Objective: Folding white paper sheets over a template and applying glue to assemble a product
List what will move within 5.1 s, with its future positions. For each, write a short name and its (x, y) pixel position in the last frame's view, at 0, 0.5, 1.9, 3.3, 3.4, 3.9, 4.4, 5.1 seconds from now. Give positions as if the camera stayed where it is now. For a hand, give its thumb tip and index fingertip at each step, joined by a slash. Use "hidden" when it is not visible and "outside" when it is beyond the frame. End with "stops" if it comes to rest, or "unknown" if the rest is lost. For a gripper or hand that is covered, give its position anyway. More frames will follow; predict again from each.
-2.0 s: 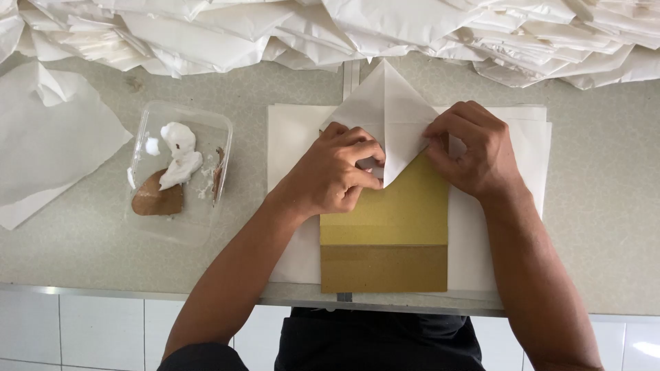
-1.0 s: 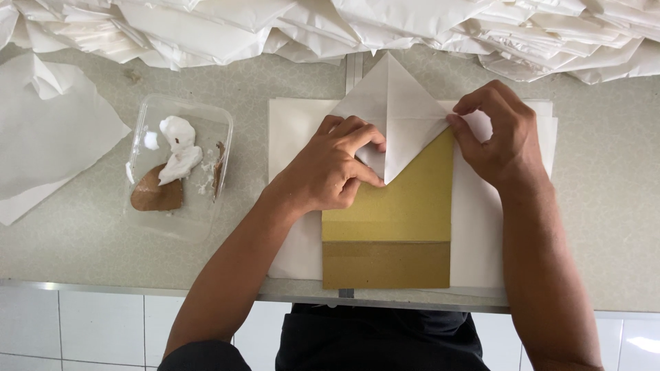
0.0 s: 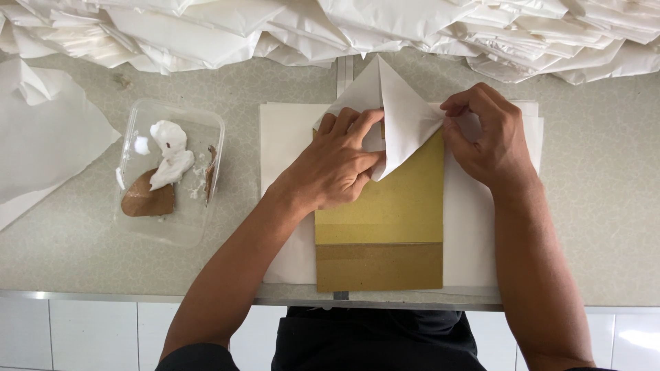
left hand: (372, 168)/(371, 168) (369, 166)/(370, 165) (370, 181)/(385, 136) (379, 185)/(390, 130) (377, 185)/(388, 130) (366, 178)/(389, 133) (367, 170)/(384, 129) (365, 169)/(382, 130)
right hand: (447, 117)/(446, 108) (441, 115)/(444, 107) (436, 123)/(439, 112) (394, 175)/(417, 126) (403, 151)/(429, 119) (383, 183)/(403, 142) (387, 178)/(413, 132) (408, 107)/(400, 85)

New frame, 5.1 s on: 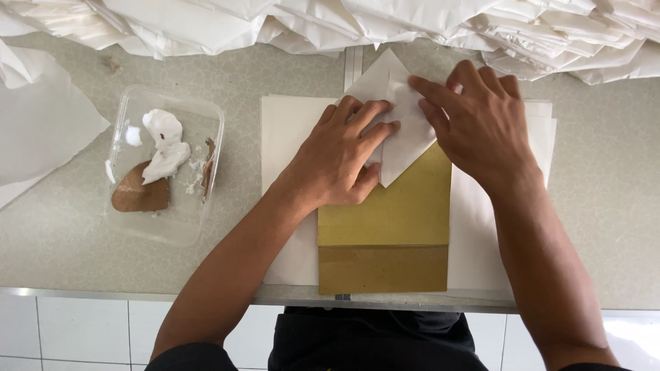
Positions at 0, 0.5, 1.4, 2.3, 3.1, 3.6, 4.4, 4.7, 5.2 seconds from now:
left hand: (374, 166)/(394, 127) (375, 166)/(393, 127) (375, 170)/(396, 130) (373, 168)/(395, 129) (375, 170)/(392, 130) (355, 110)/(365, 88) (322, 121)/(332, 108) (306, 134)/(319, 125) (346, 182)/(364, 168)
right hand: (421, 103)/(414, 79) (413, 79)/(394, 56) (414, 76)/(396, 57) (425, 84)/(406, 67) (404, 82)/(393, 49) (405, 87)/(388, 56) stops

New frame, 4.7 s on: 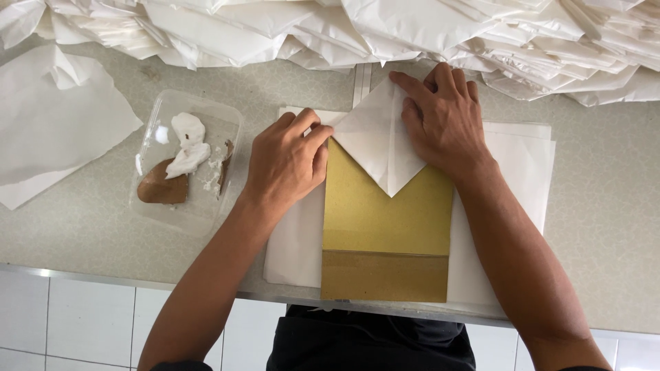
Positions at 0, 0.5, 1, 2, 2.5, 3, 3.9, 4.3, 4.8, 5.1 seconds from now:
folded white paper: (389, 134) (388, 133) (388, 134) (392, 133) (391, 134) (390, 136) (398, 137) (405, 137) stops
left hand: (315, 140)/(327, 133) (350, 186)/(367, 175) (364, 196)/(375, 188) (372, 133)/(370, 119) (373, 137)/(373, 121) (373, 137)/(369, 124) (378, 141)/(394, 127) (391, 178)/(395, 160) stops
right hand: (411, 103)/(395, 74) (411, 102)/(395, 73) (412, 103)/(396, 74) (410, 98)/(395, 69) (396, 99)/(385, 77) (386, 100)/(395, 76) (399, 84)/(401, 77) (393, 78)/(399, 81) (390, 75)/(394, 73) (398, 76)/(401, 65)

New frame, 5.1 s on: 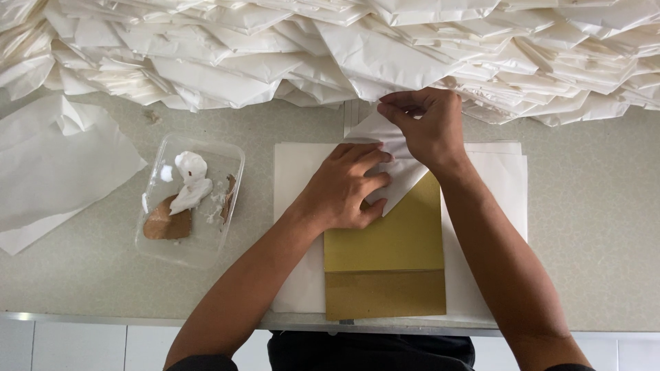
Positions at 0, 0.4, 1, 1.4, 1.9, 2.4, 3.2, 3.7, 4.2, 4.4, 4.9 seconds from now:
folded white paper: (395, 165) (395, 171) (383, 177) (374, 173) (373, 173) (371, 172) (373, 171) (380, 166) (389, 172) stops
left hand: (383, 201)/(385, 186) (384, 201)/(384, 187) (375, 183)/(368, 165) (365, 169)/(356, 158) (363, 163)/(361, 152) (356, 156)/(351, 148) (364, 166)/(368, 156) (371, 173)/(383, 149) (375, 168)/(381, 165) (378, 171)/(383, 166) (375, 169)/(375, 171)
right hand: (382, 107)/(384, 98) (386, 129)/(389, 118) (385, 159)/(385, 154) (380, 166)/(384, 168) (381, 167)/(385, 171) (379, 164)/(385, 169) (379, 168)/(383, 164) (379, 171)/(386, 174) (448, 140)/(414, 142) (403, 145)/(391, 136) (414, 142)/(427, 159)

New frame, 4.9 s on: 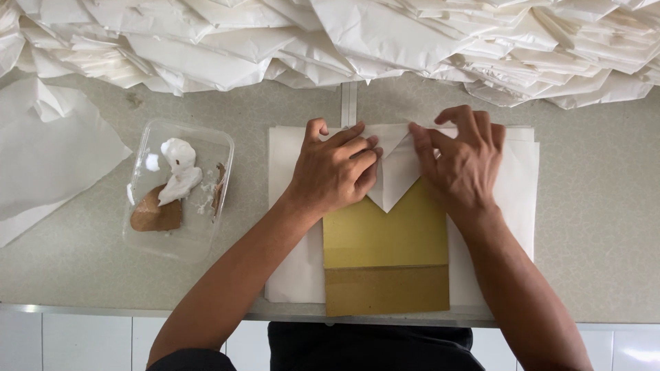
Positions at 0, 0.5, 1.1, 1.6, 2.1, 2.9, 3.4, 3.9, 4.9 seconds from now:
left hand: (373, 159)/(373, 160) (373, 161)/(378, 139) (360, 126)/(362, 125) (372, 115)/(368, 112) (382, 111)/(381, 107) (365, 171)/(384, 156) (368, 175)/(385, 158) (386, 169)/(390, 154) (371, 168)/(377, 161)
right hand: (415, 129)/(429, 146) (428, 131)/(427, 116) (415, 129)/(419, 130) (415, 128)/(420, 126) (408, 137)/(410, 128) (433, 126)/(429, 117) (416, 127)/(421, 131) (338, 162)/(339, 147) (211, 183)/(221, 192)

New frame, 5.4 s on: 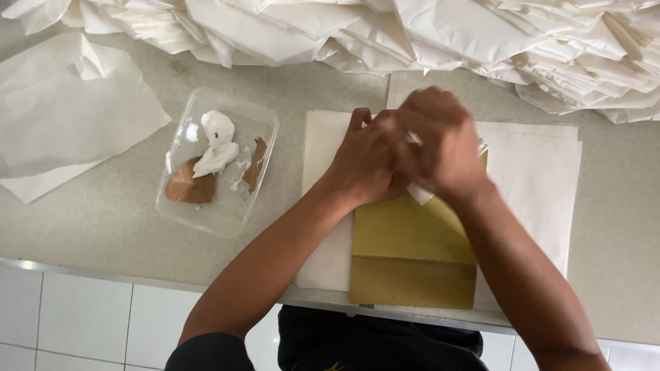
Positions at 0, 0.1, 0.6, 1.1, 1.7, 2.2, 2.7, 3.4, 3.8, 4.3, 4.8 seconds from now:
folded white paper: (420, 190) (429, 158) (430, 156) (430, 156) (424, 163) (424, 165) (421, 166) (416, 163) (417, 164) (406, 154) (424, 148)
left hand: (407, 164)/(394, 164) (409, 161)/(414, 158) (411, 162)/(418, 156) (411, 161)/(426, 146) (420, 122)/(418, 122) (412, 126)/(416, 128) (407, 126)/(412, 127) (401, 123)/(407, 125) (406, 123)/(412, 125) (392, 114)/(391, 122) (400, 131)/(410, 104)
right hand: (387, 129)/(404, 141) (420, 102)/(427, 112) (437, 130)/(448, 117) (436, 128)/(445, 120) (421, 127)/(427, 126) (421, 127)/(428, 123) (428, 124)/(435, 129) (438, 119)/(446, 127) (417, 124)/(429, 125) (437, 113)/(434, 116) (451, 135)/(454, 113)

